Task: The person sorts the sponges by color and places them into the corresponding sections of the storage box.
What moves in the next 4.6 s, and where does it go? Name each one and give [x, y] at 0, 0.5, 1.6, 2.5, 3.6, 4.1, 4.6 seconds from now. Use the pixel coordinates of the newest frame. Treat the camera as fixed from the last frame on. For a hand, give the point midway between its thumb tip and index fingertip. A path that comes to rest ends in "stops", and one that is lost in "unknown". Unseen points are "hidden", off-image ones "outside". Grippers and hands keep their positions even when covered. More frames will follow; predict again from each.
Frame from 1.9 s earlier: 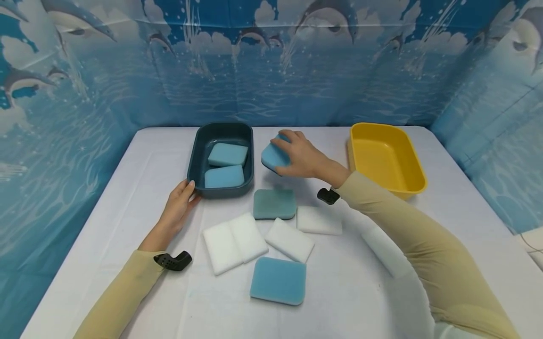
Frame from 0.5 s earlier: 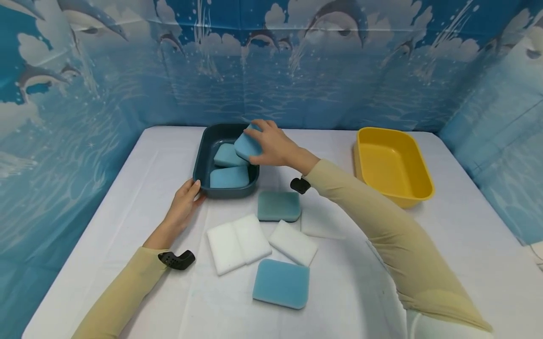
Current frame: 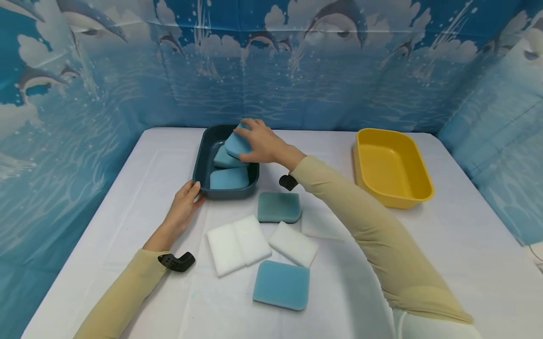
right hand: [244, 143] [240, 142] [236, 136] [240, 143] [256, 156] [266, 171] [276, 189]

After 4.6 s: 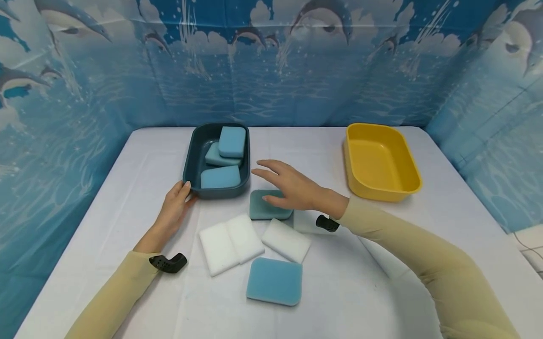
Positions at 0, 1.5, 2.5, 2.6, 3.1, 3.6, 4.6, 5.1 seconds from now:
blue sponge: [274, 281] [274, 281] [274, 281] [274, 281] [275, 283] [275, 286] [264, 235] [259, 216]
right hand: [266, 185] [270, 266] [274, 294] [274, 294] [274, 293] [273, 296] [264, 240] [262, 222]

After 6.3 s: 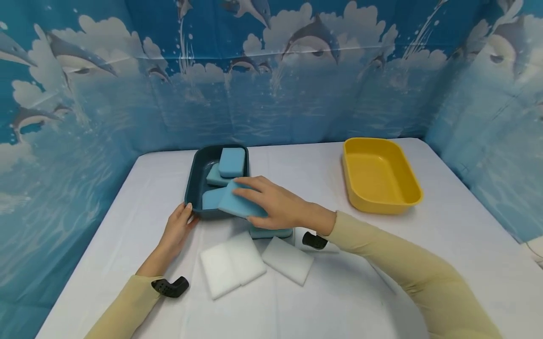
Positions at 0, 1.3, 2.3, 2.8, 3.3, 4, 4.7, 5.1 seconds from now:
blue sponge: [243, 202] [236, 181] [227, 172] [223, 172] [221, 171] [218, 176] stops
right hand: [250, 205] [242, 182] [233, 174] [229, 173] [227, 172] [220, 173] [224, 173] [226, 174]

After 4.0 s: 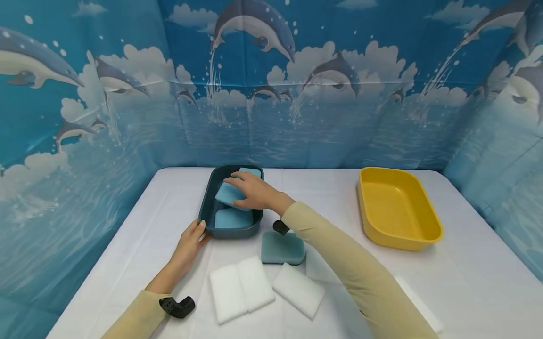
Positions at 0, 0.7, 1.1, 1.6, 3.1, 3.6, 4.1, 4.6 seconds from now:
right hand: [236, 192] [241, 192] [243, 193] [248, 196] [273, 211] [282, 221] [288, 231] [288, 241]

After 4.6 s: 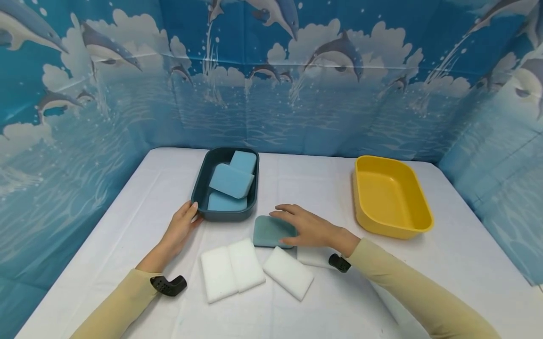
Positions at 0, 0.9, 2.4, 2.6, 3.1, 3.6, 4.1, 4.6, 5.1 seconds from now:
gray-green sponge: [276, 232] [275, 232] [277, 225] [277, 224] [280, 220] [281, 215] [280, 211] [272, 200] [260, 193]
right hand: [283, 228] [284, 232] [285, 228] [287, 225] [289, 222] [290, 216] [290, 210] [284, 203] [272, 196]

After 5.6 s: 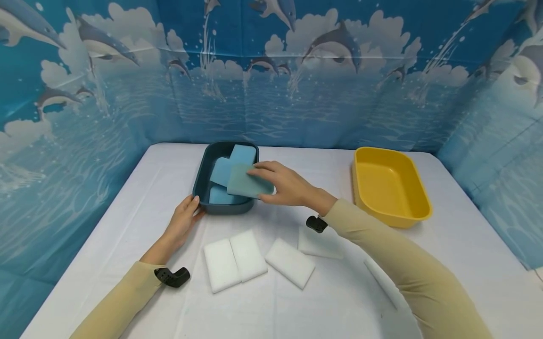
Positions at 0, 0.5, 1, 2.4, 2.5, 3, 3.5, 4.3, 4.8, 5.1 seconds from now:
gray-green sponge: [250, 182] [239, 180] [225, 180] stops
right hand: [262, 185] [250, 183] [236, 184] [232, 184] [233, 183] [250, 188] [275, 204] [320, 228] [368, 228] [398, 229]

